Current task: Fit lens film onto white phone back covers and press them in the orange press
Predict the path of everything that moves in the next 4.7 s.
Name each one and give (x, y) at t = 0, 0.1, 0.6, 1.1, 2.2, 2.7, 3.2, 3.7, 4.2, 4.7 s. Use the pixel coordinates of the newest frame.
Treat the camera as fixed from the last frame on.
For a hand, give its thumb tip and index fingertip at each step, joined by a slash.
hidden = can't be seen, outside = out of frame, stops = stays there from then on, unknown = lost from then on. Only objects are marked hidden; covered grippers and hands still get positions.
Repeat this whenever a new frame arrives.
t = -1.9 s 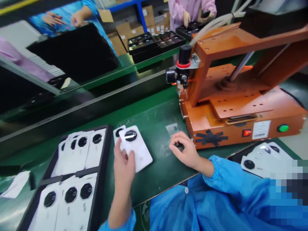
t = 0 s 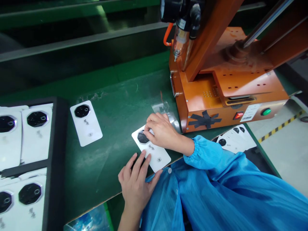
white phone back cover: (152, 148) (152, 148) (149, 154) (205, 150) (277, 101) (227, 88) (227, 90) (227, 93) stops
white phone back cover: (239, 98) (239, 98) (239, 98) (239, 98) (247, 92) (227, 128) (210, 159) (212, 143) (219, 142) (243, 149)
left hand: (157, 168)/(150, 155) (157, 168)/(151, 155) (150, 173)/(149, 160) unknown
right hand: (145, 130)/(148, 133) (144, 131)/(148, 133) (156, 176)/(155, 158) (236, 165)/(226, 153) (294, 119)/(288, 109) (245, 91)/(232, 88) (241, 97)/(233, 93) (277, 127)/(277, 116) (265, 139)/(268, 128) (239, 150)/(237, 149)

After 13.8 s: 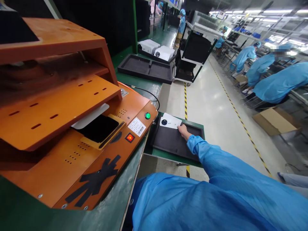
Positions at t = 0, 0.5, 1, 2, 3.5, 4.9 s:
white phone back cover: hidden hidden hidden hidden outside (122, 150)
right hand: (175, 126)/(177, 124) (161, 133)/(160, 131) outside outside outside (151, 156)/(139, 157)

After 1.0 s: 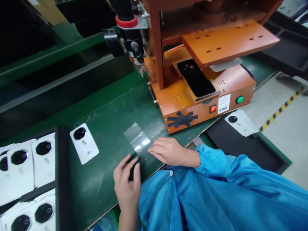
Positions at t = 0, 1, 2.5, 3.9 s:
white phone back cover: (84, 144) (84, 144) (127, 157) (228, 115)
left hand: (140, 165)/(138, 156) (118, 151)/(116, 142) (139, 172)/(127, 164) (196, 100)/(184, 87)
right hand: (153, 152)/(149, 152) (169, 167)/(167, 171) (112, 145)/(116, 147) (244, 138)/(235, 131)

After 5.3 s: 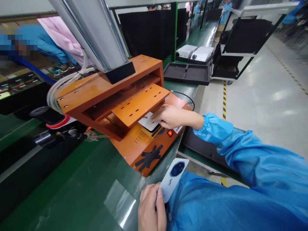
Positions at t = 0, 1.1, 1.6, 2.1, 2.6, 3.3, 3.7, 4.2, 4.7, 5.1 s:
white phone back cover: (172, 179) hidden (210, 129) (201, 124) (196, 129) stops
white phone back cover: (150, 121) (156, 125) stops
clear plastic film sheet: (121, 204) (121, 204) (121, 204) (121, 204) (121, 204) (111, 207) (109, 205) (109, 201) (120, 202) (119, 200)
right hand: (157, 120)/(153, 123) (193, 166)/(187, 155) (207, 131)/(206, 129) (204, 124)/(204, 121) (156, 202)/(150, 206) (127, 206)/(121, 210) (110, 225)/(106, 224) (112, 228)/(111, 225) (133, 221)/(128, 229) (127, 218)/(123, 225)

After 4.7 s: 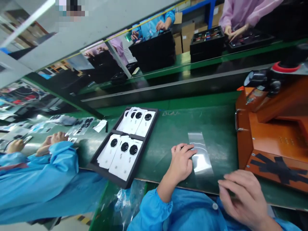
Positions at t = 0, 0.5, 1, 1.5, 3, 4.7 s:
white phone back cover: (109, 151) (111, 150) (107, 150) (164, 167) (195, 163) outside
left hand: (189, 161)/(200, 152) (123, 148)/(119, 147) (115, 149)/(113, 147) (156, 156)/(158, 150) (205, 192)/(197, 171) (264, 154)/(261, 151)
right hand: (218, 179)/(216, 179) (212, 171)/(210, 171) unknown

